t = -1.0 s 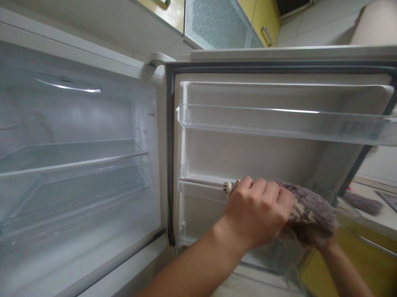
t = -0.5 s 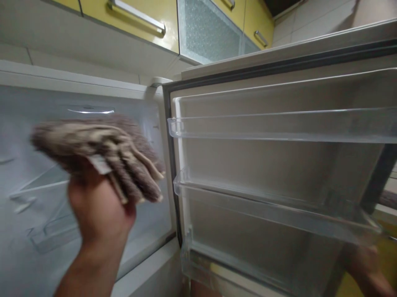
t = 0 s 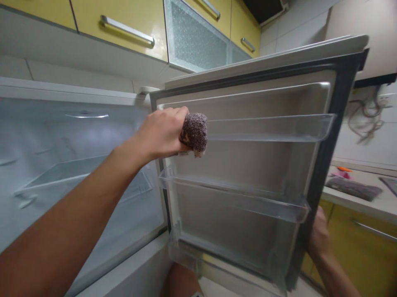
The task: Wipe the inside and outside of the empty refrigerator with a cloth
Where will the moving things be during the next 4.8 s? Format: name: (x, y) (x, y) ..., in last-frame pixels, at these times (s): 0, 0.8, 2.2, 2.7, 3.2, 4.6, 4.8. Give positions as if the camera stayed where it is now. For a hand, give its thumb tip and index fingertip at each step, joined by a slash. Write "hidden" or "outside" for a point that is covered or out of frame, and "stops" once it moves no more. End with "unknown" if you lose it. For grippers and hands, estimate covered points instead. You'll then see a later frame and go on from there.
gray-brown patterned cloth: (193, 134) (317, 137) outside outside outside (107, 294) outside
white upper refrigerator door: hidden (261, 202) (43, 186) stops
left hand: (193, 146)/(187, 124) (310, 177)/(313, 77) unknown

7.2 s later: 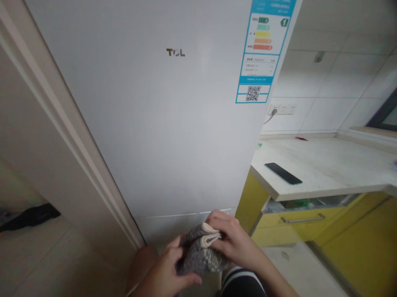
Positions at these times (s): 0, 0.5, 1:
gray-brown patterned cloth: (202, 250) (226, 243) (267, 104)
left hand: (196, 274)/(196, 246) (187, 242)/(185, 226) (144, 203)/(136, 203)
right hand: (203, 239)/(209, 240) (234, 217)/(234, 219) (257, 119)/(263, 110)

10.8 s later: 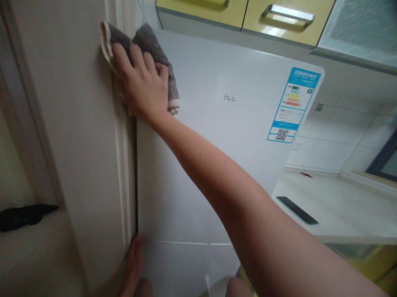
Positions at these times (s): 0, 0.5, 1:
gray-brown patterned cloth: (144, 66) (172, 235) (262, 212)
right hand: (123, 75)/(117, 50) (165, 249)/(167, 249) (263, 219)/(256, 223)

